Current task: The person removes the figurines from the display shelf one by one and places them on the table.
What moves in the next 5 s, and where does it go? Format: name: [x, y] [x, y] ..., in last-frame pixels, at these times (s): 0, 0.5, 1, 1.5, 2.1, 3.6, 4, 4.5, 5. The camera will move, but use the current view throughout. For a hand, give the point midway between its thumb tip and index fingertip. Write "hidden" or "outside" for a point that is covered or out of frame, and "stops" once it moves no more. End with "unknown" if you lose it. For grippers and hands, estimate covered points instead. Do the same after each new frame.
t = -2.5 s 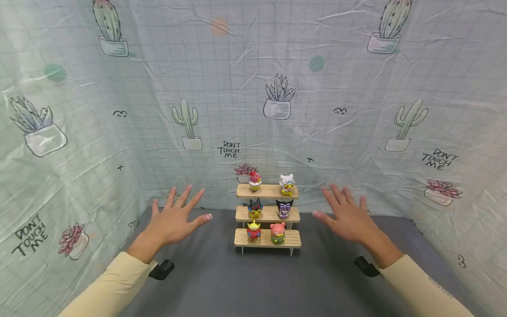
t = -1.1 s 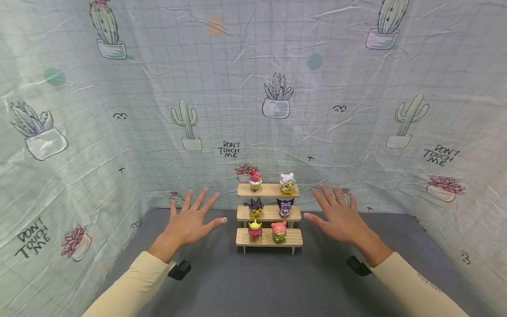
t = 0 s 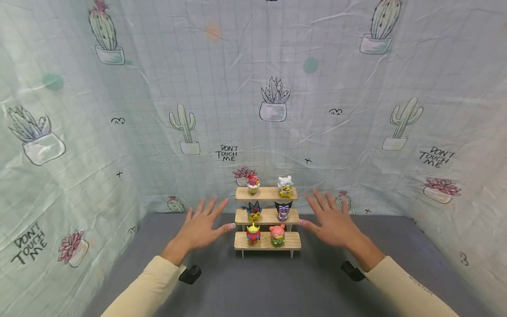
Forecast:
left hand: [228, 212] [233, 212] [236, 212] stops

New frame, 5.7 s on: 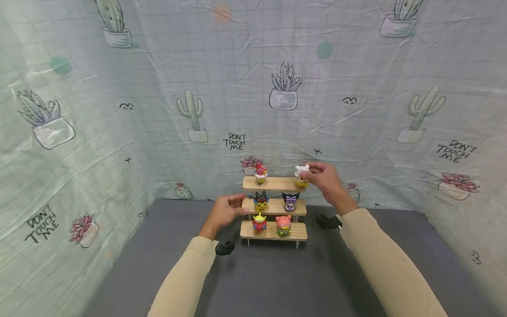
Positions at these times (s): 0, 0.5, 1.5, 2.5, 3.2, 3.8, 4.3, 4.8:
white-hooded yellow duck figurine: [302, 176] [307, 177] [318, 179] [331, 183] [342, 187] [351, 191] [356, 194] [359, 195]
right hand: [300, 170] [305, 170] [317, 172] [330, 176] [342, 181] [349, 185] [352, 188] [358, 188]

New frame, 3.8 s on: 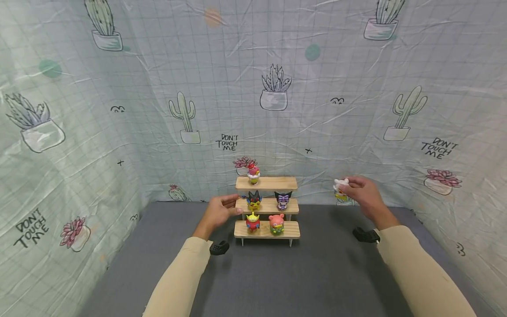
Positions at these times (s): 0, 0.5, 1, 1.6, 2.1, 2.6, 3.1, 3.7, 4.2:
white-hooded yellow duck figurine: [341, 188] [346, 191] [349, 192] [353, 194] [354, 196] [354, 199] [354, 202] [353, 204] [352, 206]
right hand: [340, 183] [343, 185] [348, 185] [351, 188] [353, 190] [354, 192] [353, 196] stops

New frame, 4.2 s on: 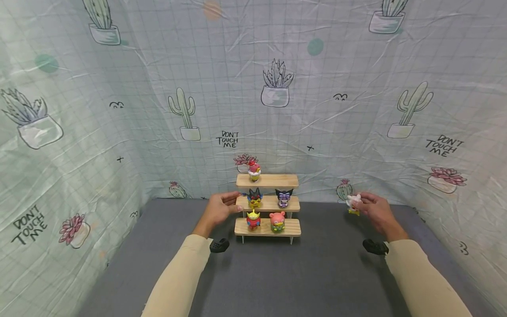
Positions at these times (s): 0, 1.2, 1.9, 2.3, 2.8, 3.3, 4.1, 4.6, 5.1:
white-hooded yellow duck figurine: [354, 204] [353, 209] [354, 211] [354, 212] [355, 213] stops
right hand: [354, 198] [353, 204] [353, 205] [352, 207] [353, 208] [356, 209] [356, 205] [356, 194] [344, 188]

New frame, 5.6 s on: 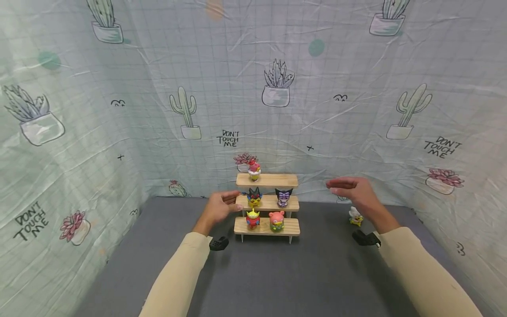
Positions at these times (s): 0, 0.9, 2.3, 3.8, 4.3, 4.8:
right hand: [328, 186] [309, 181] [271, 167] [247, 162] [248, 163] [249, 167]

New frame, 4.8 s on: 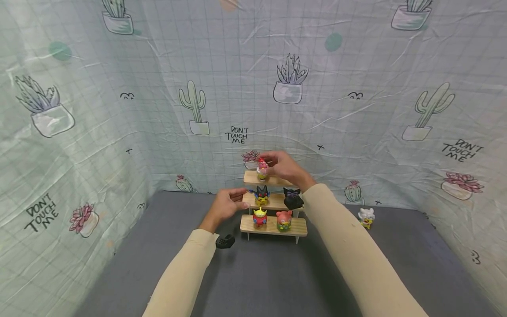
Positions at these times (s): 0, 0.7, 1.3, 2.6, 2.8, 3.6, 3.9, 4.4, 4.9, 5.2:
red-hatted yellow duck figurine: [263, 169] [268, 168] [288, 162] [323, 170] [328, 172] [339, 184] [340, 188] [341, 192] [339, 198] [339, 200]
right hand: [257, 165] [263, 164] [283, 158] [320, 164] [325, 167] [337, 178] [339, 181] [341, 187] [339, 193] [338, 195]

